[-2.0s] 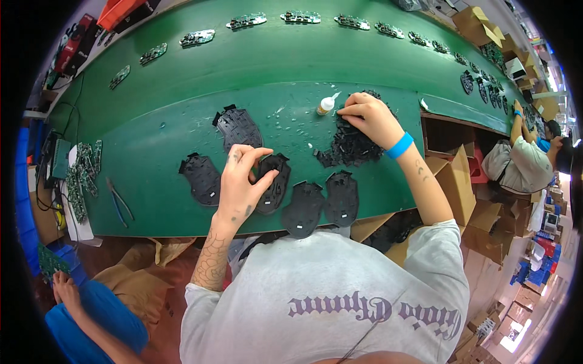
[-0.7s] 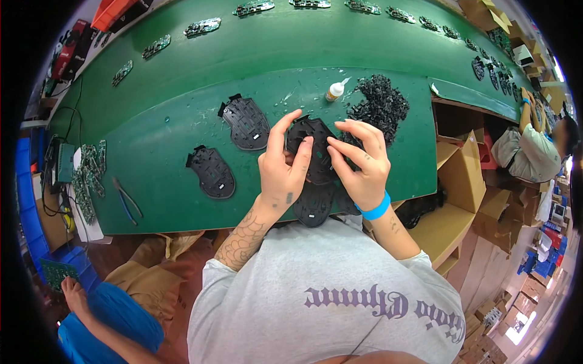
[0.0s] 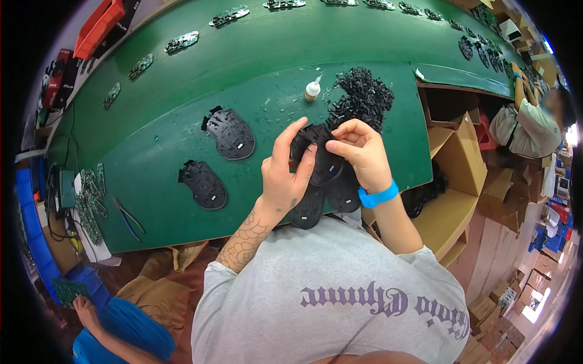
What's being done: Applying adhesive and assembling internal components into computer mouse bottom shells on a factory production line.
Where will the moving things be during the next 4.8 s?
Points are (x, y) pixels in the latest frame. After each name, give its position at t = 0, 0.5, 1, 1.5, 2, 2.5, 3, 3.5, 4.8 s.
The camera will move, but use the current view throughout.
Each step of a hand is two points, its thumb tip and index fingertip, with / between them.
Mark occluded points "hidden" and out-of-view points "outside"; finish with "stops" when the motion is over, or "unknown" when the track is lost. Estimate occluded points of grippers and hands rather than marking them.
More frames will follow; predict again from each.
black mouse bottom shell: (318, 155) (318, 152) (427, 60) (449, 40) (456, 48) stops
black mouse bottom shell: (307, 207) (307, 207) (307, 207) (307, 207) (307, 207) (296, 197) (293, 175) (317, 162) (438, 42)
black mouse bottom shell: (343, 192) (343, 192) (343, 192) (343, 192) (343, 192) (343, 192) (343, 192) (343, 192) (275, 191)
left hand: (311, 147)/(299, 118) (311, 144)/(298, 116) (284, 172)/(280, 145) (270, 194)/(271, 178) (299, 192)/(288, 168) (293, 185)/(284, 168) (282, 167)/(275, 145) (306, 164)/(298, 136) (268, 183)/(256, 157)
right hand: (328, 144)/(335, 135) (332, 149)/(335, 142) (427, 64)/(430, 60) (454, 43)/(459, 49) (353, 94)/(350, 87) (343, 108)/(337, 102) (345, 113)/(343, 104) (327, 152)/(328, 134) (399, 60)/(392, 52)

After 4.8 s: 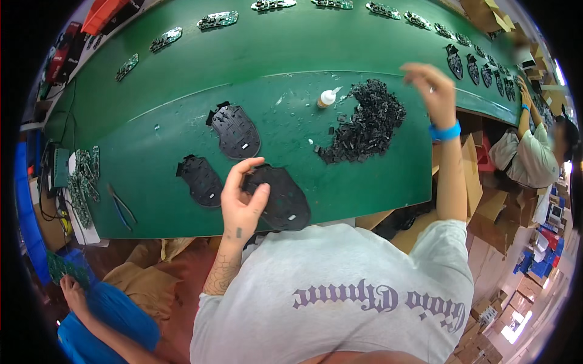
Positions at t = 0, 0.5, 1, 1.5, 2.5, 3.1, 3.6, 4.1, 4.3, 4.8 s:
black mouse bottom shell: (277, 197) (283, 198) (282, 179) (314, 169) (437, 56) (446, 62) stops
black mouse bottom shell: (235, 131) (235, 131) (235, 131) (235, 131) (250, 148) (256, 182) (259, 181) (268, 173) (281, 169) (314, 173)
left hand: (270, 186)/(261, 158) (273, 188)/(261, 160) (278, 171)/(260, 143) (304, 172)/(297, 144) (230, 140)/(220, 119) (243, 168)/(234, 146) (248, 168)/(238, 145) (258, 163)/(245, 142) (278, 160)/(262, 139) (304, 171)/(296, 139)
right hand: (417, 78)/(412, 69) (339, 134)/(334, 130) (346, 132)/(344, 126) (329, 163)/(326, 144) (439, 52)/(441, 49) (326, 147)/(322, 141) (321, 163)/(318, 158) (325, 149)/(316, 140) (317, 150)/(315, 142) (324, 157)/(321, 142)

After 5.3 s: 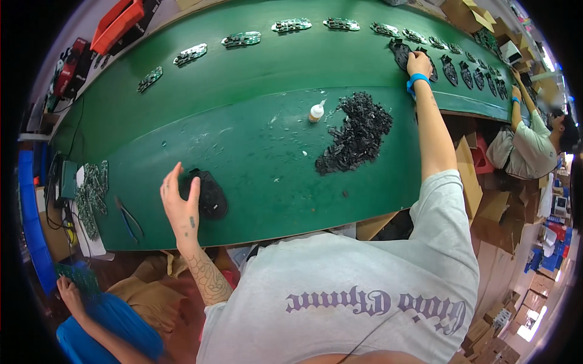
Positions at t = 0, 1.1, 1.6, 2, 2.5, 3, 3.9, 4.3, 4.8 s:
black mouse bottom shell: (401, 55) (412, 57) stops
black mouse bottom shell: (206, 193) (265, 188) (291, 183) (305, 186) (401, 114) (361, 46) (374, 50) stops
left hand: (193, 180)/(179, 163) (258, 177)/(248, 159) (294, 175)/(284, 153) (305, 173)/(297, 148) (264, 203)/(258, 180) (257, 217)/(261, 208) (248, 220)/(254, 215) stops
right hand: (407, 50)/(412, 50) (331, 146)/(327, 139) (318, 174)/(315, 166) (321, 176)/(315, 170) (419, 117)/(418, 108) (367, 44)/(372, 43) (420, 60)/(421, 61) stops

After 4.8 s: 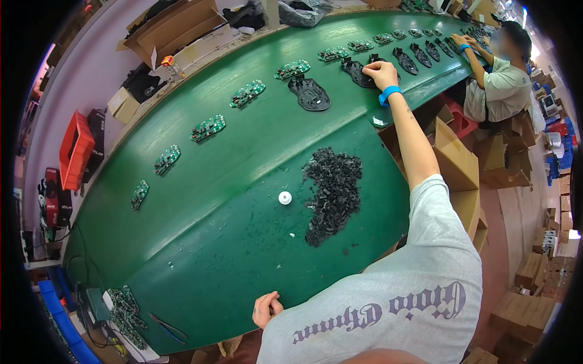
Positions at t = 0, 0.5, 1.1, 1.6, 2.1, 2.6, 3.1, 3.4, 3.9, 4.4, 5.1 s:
black mouse bottom shell: hidden hidden hidden hidden hidden hidden hidden hidden (455, 218) (255, 243) (224, 301)
black mouse bottom shell: hidden hidden hidden hidden hidden hidden hidden hidden (432, 236) (306, 301) (262, 281)
black mouse bottom shell: hidden hidden hidden hidden hidden hidden hidden hidden hidden (291, 271) (321, 238)
black mouse bottom shell: hidden hidden hidden hidden hidden hidden hidden hidden hidden (309, 271) (286, 223)
left hand: (271, 297)/(273, 293) (270, 298)/(272, 292) (265, 293)/(266, 288) (266, 292)/(271, 286) (259, 292)/(262, 285) (253, 290)/(255, 281) (267, 285)/(269, 279) (273, 286)/(274, 281) (288, 293)/(290, 286) (245, 259)/(233, 245) (256, 298)/(261, 290)
right hand: (364, 69)/(366, 68) (370, 71)/(368, 70) (398, 89)/(393, 74) (399, 225)/(418, 227) (370, 229)/(393, 229) (372, 221)/(393, 226) (392, 223)/(397, 233) (389, 240)/(388, 231) (440, 239)/(447, 220) (316, 288)/(285, 250) (310, 231)/(304, 207)

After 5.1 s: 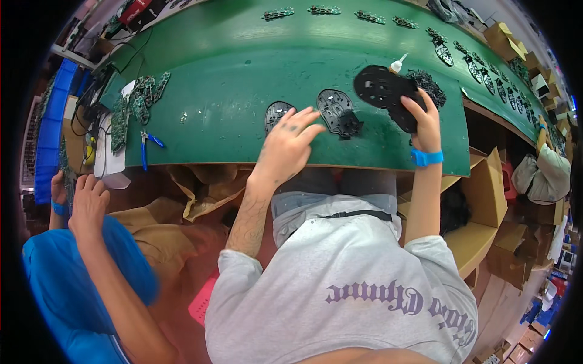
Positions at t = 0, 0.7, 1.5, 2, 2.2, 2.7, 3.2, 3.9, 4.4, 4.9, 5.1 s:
black mouse bottom shell: (404, 114) (354, 133) (342, 137) (376, 124) stops
black mouse bottom shell: (383, 87) (389, 108) (372, 144) (393, 143) (397, 136) (402, 144) stops
left hand: (303, 137)/(317, 128) (301, 131)/(305, 111) (329, 157)/(331, 136) (372, 175)/(387, 157) (378, 177)/(397, 161) (377, 181)/(401, 171) stops
right hand: (399, 102)/(401, 88) (384, 110)/(385, 97) (420, 149)/(421, 141) (412, 161)/(413, 155) (411, 161)/(410, 155) (416, 161)/(414, 155) (416, 166)/(416, 162) stops

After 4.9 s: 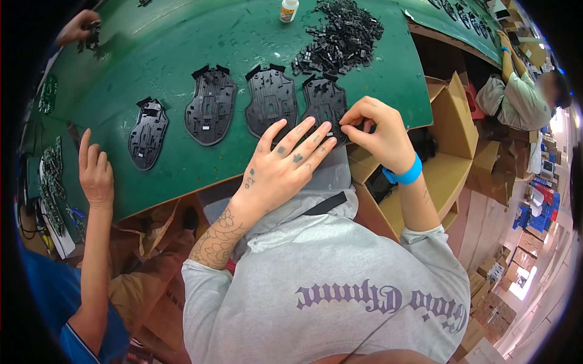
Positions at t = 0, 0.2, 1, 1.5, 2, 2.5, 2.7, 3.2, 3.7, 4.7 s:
right hand: (348, 127)/(346, 122) (351, 128)/(349, 123) (355, 124)/(351, 119) (352, 126)/(349, 120) (350, 128)/(351, 122) (349, 121)/(352, 115) (387, 76)/(384, 70) (371, 49)/(372, 45) (373, 53)/(373, 48) (377, 60)/(378, 56)

